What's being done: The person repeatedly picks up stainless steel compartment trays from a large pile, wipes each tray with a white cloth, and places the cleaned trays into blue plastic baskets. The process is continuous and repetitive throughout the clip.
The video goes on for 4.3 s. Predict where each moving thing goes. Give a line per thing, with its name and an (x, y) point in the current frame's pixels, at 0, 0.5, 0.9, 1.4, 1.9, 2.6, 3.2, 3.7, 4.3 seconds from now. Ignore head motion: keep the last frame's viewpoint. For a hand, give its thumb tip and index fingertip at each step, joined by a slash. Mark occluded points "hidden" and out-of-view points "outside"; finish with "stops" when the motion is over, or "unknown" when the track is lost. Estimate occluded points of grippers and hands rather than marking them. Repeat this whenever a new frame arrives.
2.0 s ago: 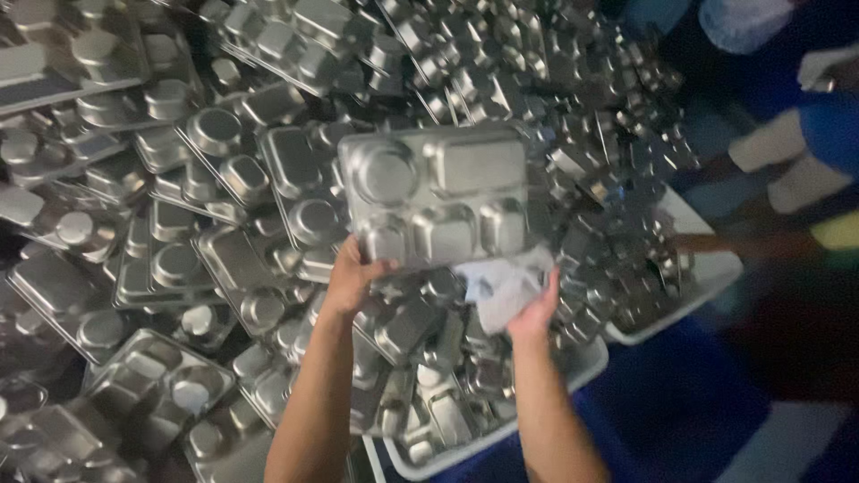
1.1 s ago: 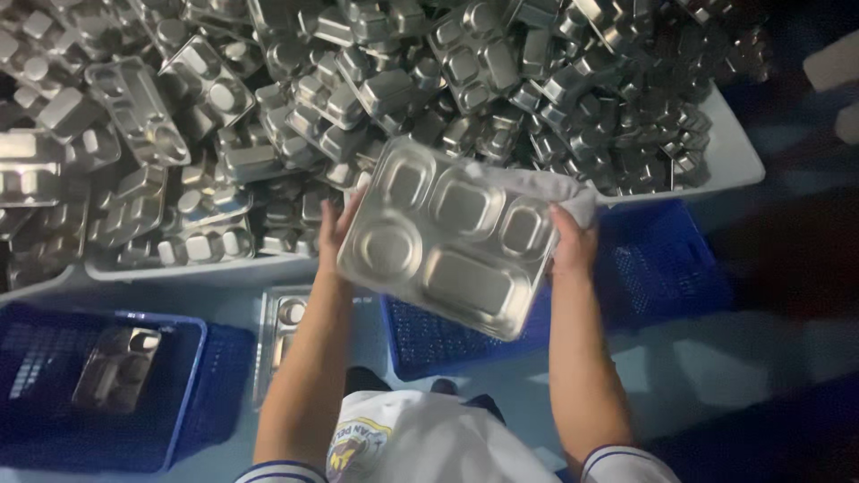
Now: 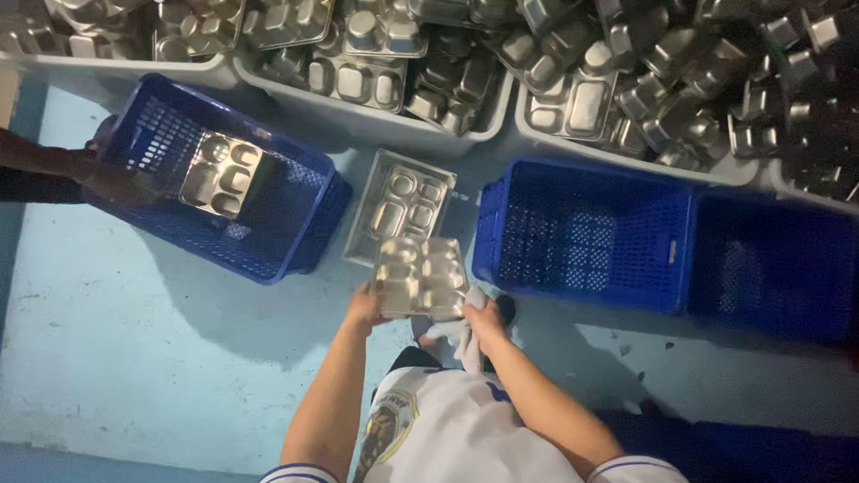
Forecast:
white cloth: (463, 329) (468, 287) (517, 231) (586, 212) (559, 217) (589, 187) (546, 210) (574, 133) (579, 69)
steel compartment tray: (420, 278) (397, 212) stops
left hand: (385, 295)/(382, 281) (414, 269)/(392, 257) (491, 224)/(490, 217) (575, 242)/(565, 192) (540, 177)/(539, 165) (511, 161)/(503, 157) (544, 187)/(542, 189) (579, 168)/(594, 149) outside
right hand: (466, 309)/(473, 294) (479, 287)/(473, 273) (574, 241)/(548, 213) (599, 217)/(594, 172) (661, 213)/(663, 195) (663, 211)/(680, 188) (595, 186)/(588, 195) (600, 138)/(565, 139) (588, 77)/(586, 78)

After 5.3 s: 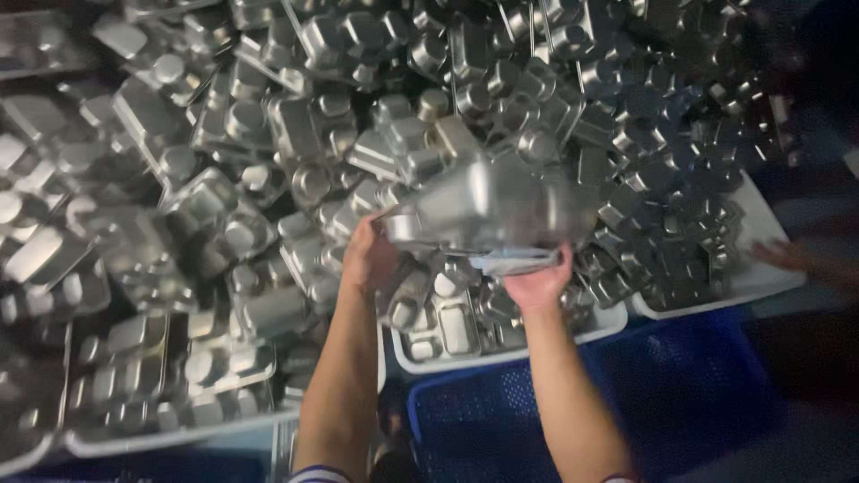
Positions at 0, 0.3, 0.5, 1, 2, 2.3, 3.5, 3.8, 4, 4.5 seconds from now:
white cloth: (517, 263) (588, 308) (610, 363) (590, 400) outside outside (558, 392) (584, 386) (544, 349) (501, 270)
steel compartment tray: (486, 208) (489, 343) (506, 391) (492, 412) (342, 450) stops
left hand: (365, 214)/(388, 205) (421, 308)/(435, 298) (440, 359)/(443, 349) outside outside outside (527, 374)/(526, 370) (525, 371)/(522, 369) (504, 337)/(498, 332) (447, 231)/(449, 229)
right hand: (559, 234)/(531, 215) (583, 330)/(550, 316) (599, 380)/(579, 372) (569, 421)/(580, 393) outside outside (588, 394)/(583, 393) (591, 388)/(587, 381) (557, 353)/(552, 345) (519, 273)/(512, 270)

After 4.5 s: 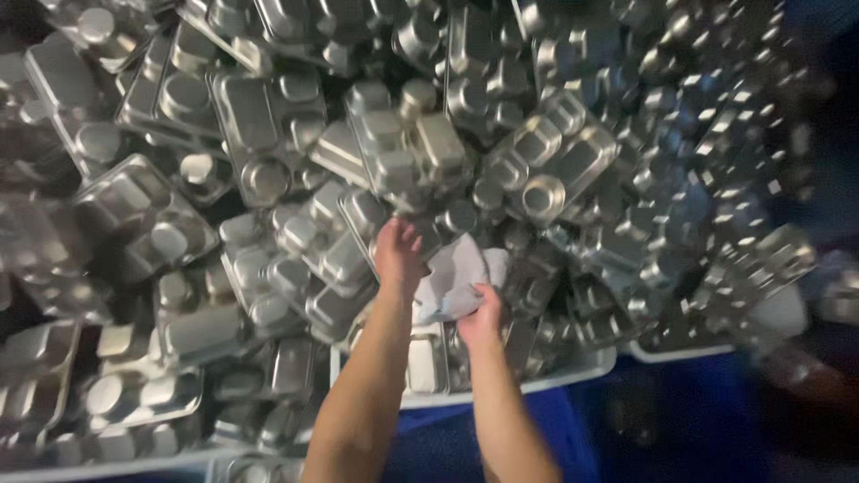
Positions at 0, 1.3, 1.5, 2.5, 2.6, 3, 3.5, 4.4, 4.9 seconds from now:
white cloth: (456, 278) (564, 290) (515, 404) outside outside outside outside outside outside
steel compartment tray: (407, 141) (450, 322) (488, 376) outside outside outside outside outside outside
left hand: (391, 226)/(396, 221) outside outside outside outside outside outside outside outside
right hand: (477, 286)/(470, 278) (529, 294)/(546, 253) (549, 370)/(525, 330) outside outside outside outside outside outside

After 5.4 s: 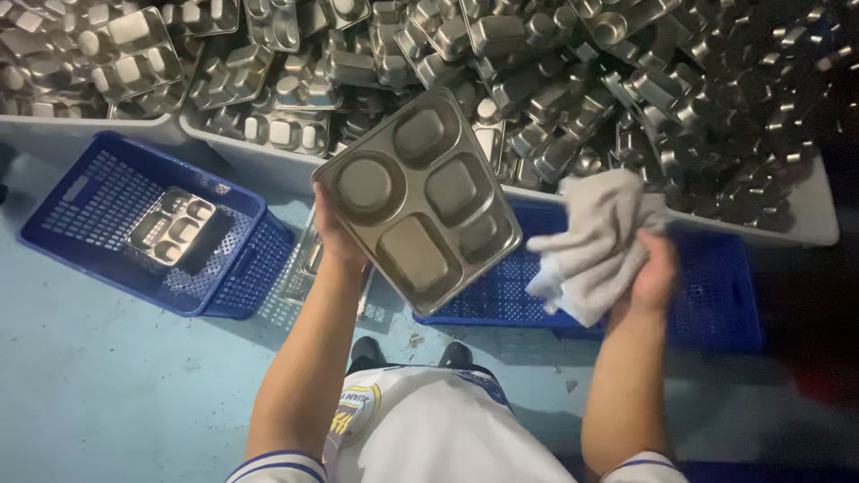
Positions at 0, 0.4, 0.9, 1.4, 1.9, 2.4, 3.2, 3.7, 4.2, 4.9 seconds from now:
white cloth: (595, 246) (491, 287) (528, 268) (460, 329) (414, 354) (428, 317) (486, 213) (462, 176) (468, 164) (479, 179)
steel compartment tray: (417, 201) (421, 219) (423, 244) (395, 264) (359, 289) (355, 222) stops
left hand: (311, 184)/(358, 158) (340, 209)/(380, 182) (332, 220)/(366, 201) (344, 276)/(350, 269) (319, 316)/(308, 310) (390, 303)/(375, 283) (477, 204)/(482, 198) (470, 185)/(469, 170) (471, 171)/(468, 169) (488, 168)/(487, 161)
right hand: (618, 239)/(613, 213) (468, 271)/(481, 234) (528, 263)/(524, 243) (448, 299)/(451, 289) (399, 324)/(411, 318) (426, 304)/(429, 289) (509, 197)/(514, 190) (478, 176)/(468, 178) (482, 168)/(468, 169) (502, 170)/(486, 170)

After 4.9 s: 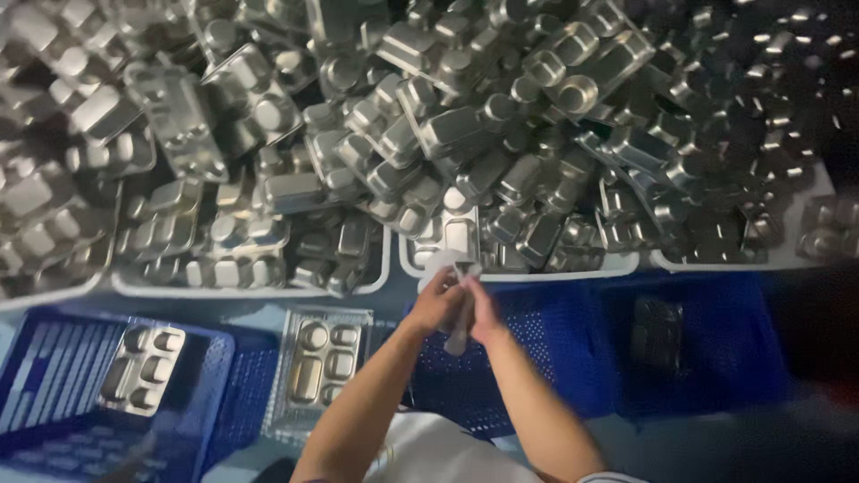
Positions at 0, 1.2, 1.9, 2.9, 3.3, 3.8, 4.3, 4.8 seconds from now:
white cloth: (452, 293) (470, 156) (525, 242) (502, 383) (464, 387) (560, 281) (514, 342) (609, 269)
steel compartment tray: (429, 47) (429, 47) (499, 115) (491, 269) (473, 242) (505, 301) (459, 256) (590, 331)
left hand: (460, 286)/(458, 268) (436, 150)/(422, 116) (474, 179)/(481, 149) (424, 291)/(479, 255) (409, 306)/(447, 261) (404, 332)/(463, 281) (327, 281)/(388, 225) (573, 422)/(585, 305)
right hand: (477, 276)/(459, 274) (485, 142)/(484, 141) (547, 232)/(540, 222) (498, 432)/(496, 402) (450, 400)/(481, 369) (547, 293)/(576, 268) (536, 355)/(534, 329) (636, 293)/(594, 261)

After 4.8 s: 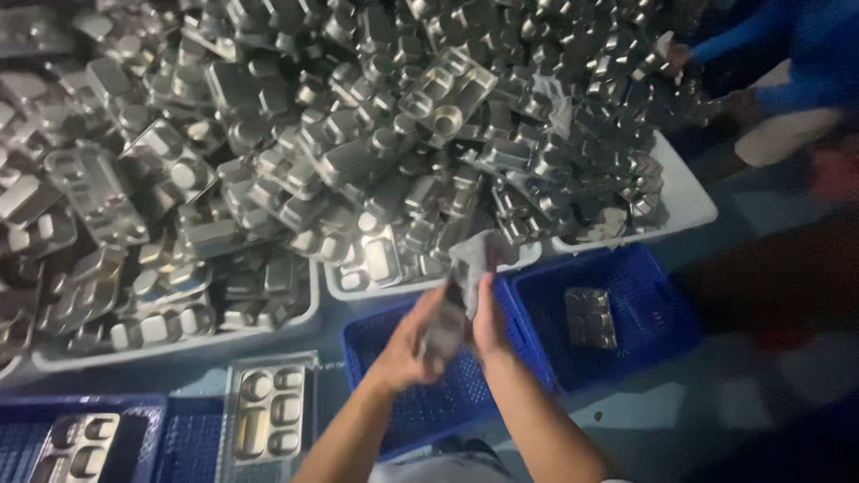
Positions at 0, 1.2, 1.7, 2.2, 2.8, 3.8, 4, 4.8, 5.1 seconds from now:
white cloth: (475, 266) (471, 354) (459, 337) (452, 294) (483, 290) (475, 377) (481, 372) (459, 299) (479, 249)
steel compartment tray: (446, 306) (401, 257) (417, 260) (410, 296) (396, 337) (404, 343) (411, 327) (419, 284) (439, 297)
left hand: (435, 373)/(441, 288) (381, 284)/(397, 258) (405, 291)/(395, 264) (371, 317)/(394, 293) (327, 396)/(351, 334) (344, 372)/(287, 338) (334, 392)/(354, 355) (358, 311)/(373, 284) (391, 321)/(390, 286)
right hand: (495, 279)/(466, 263) (465, 323)/(464, 295) (467, 316)/(472, 294) (439, 322)/(433, 307) (496, 290)/(490, 279) (456, 372)/(464, 361) (464, 361)/(476, 345) (452, 292)/(465, 263) (469, 263)/(475, 226)

